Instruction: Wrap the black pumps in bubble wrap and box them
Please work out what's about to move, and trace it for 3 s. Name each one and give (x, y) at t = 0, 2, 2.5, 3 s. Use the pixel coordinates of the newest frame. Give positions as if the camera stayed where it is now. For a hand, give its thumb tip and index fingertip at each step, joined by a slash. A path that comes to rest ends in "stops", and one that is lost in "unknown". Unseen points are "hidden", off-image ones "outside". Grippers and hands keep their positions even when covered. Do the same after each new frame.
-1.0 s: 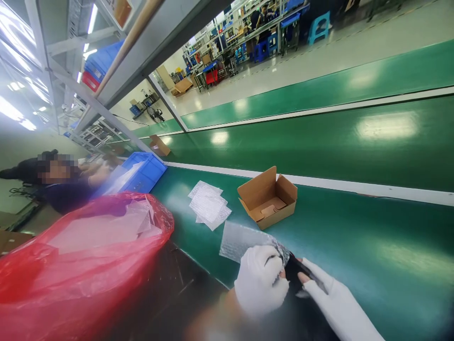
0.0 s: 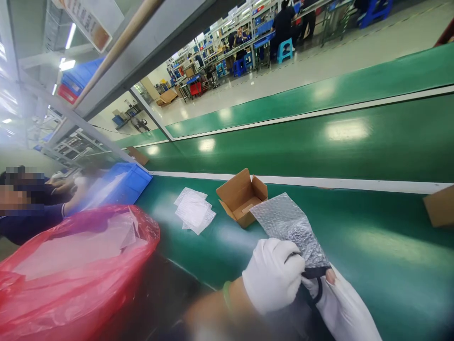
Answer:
black pump with cable and adapter: (311, 265) outside outside outside
bubble wrap bag: (289, 229) (327, 289) (355, 311) (331, 301)
left hand: (299, 272)/(299, 270) outside/(292, 306) outside/(294, 315) outside/(334, 340)

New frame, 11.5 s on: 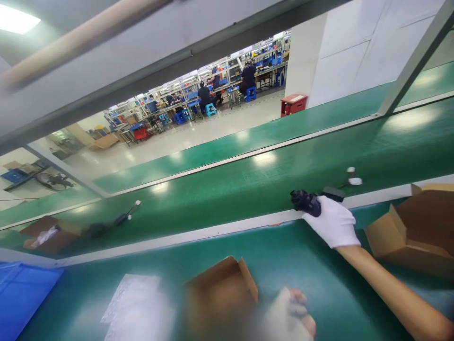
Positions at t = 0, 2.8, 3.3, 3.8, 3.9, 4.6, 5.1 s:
black pump with cable and adapter: (309, 202) hidden hidden hidden outside outside outside
bubble wrap bag: hidden (134, 334) outside outside outside outside outside

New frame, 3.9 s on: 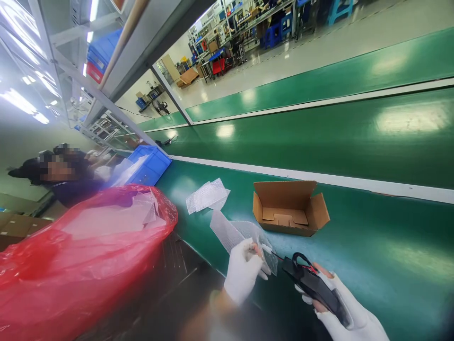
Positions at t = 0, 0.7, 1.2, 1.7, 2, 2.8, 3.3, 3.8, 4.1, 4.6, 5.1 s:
black pump with cable and adapter: (314, 285) (296, 277) (315, 308) (325, 308) (342, 300) (308, 302) (297, 282) (303, 281) (301, 287) (304, 267) (316, 278)
bubble wrap bag: (254, 241) (235, 229) (288, 257) (287, 260) (238, 231) (233, 232) (233, 232) (233, 232) (233, 232) (235, 232) (271, 230)
bubble wrap bag: (226, 232) (235, 255) stops
left hand: (265, 255)/(260, 258) (246, 251)/(249, 253) (329, 334)/(311, 272) (270, 245)/(258, 224) (223, 227)/(223, 220) (309, 290)/(299, 288) (269, 235)/(269, 252) (277, 255)/(291, 256) (282, 265)/(300, 278) (254, 243)/(256, 245) (287, 273)/(293, 278)
right hand: (318, 292)/(311, 267) (314, 288)/(303, 272) (325, 310)/(310, 291) (332, 315)/(332, 304) (345, 310)/(364, 300) (316, 310)/(299, 283) (305, 288)/(297, 274) (307, 288)/(300, 273) (307, 294)/(296, 263) (310, 274)/(309, 260) (311, 278)/(309, 263)

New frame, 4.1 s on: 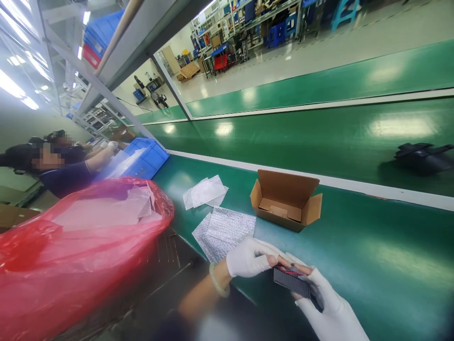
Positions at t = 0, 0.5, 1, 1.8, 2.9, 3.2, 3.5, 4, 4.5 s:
black pump with cable and adapter: (295, 282) (298, 264) (308, 274) (339, 294) outside outside outside outside (280, 313)
bubble wrap bag: (231, 229) (232, 228) (269, 227) (328, 253) (328, 283) (333, 295) (338, 314) (339, 312) (291, 260)
left hand: (279, 260)/(295, 273) (250, 240)/(252, 241) (282, 269)/(288, 273) (329, 302)/(335, 306) outside outside outside outside outside/(282, 278)
right hand: (300, 289)/(291, 260) (304, 270)/(303, 257) (304, 274)/(302, 259) (332, 292)/(326, 272) (349, 312)/(350, 315) outside/(335, 316) outside outside (284, 274)/(276, 269)

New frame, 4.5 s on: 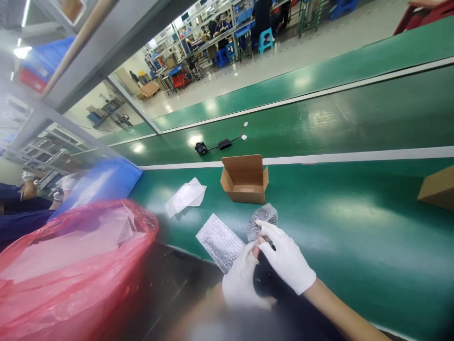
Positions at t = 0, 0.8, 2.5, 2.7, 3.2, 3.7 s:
black pump with cable and adapter: (266, 270) (271, 260) (239, 225) (242, 224) (237, 194) (234, 175)
bubble wrap bag: (262, 223) (257, 228) hidden hidden hidden (236, 174)
small open cardboard box: (245, 180) (245, 180) (245, 180) (245, 180) (245, 180) (242, 169)
left hand: (279, 303)/(261, 242) (285, 285)/(267, 248) (247, 251)/(231, 200) (250, 247)/(231, 198) (210, 171)/(194, 150) (223, 179)/(226, 166)
right hand: (262, 238)/(256, 238) (262, 231)/(264, 211) unknown

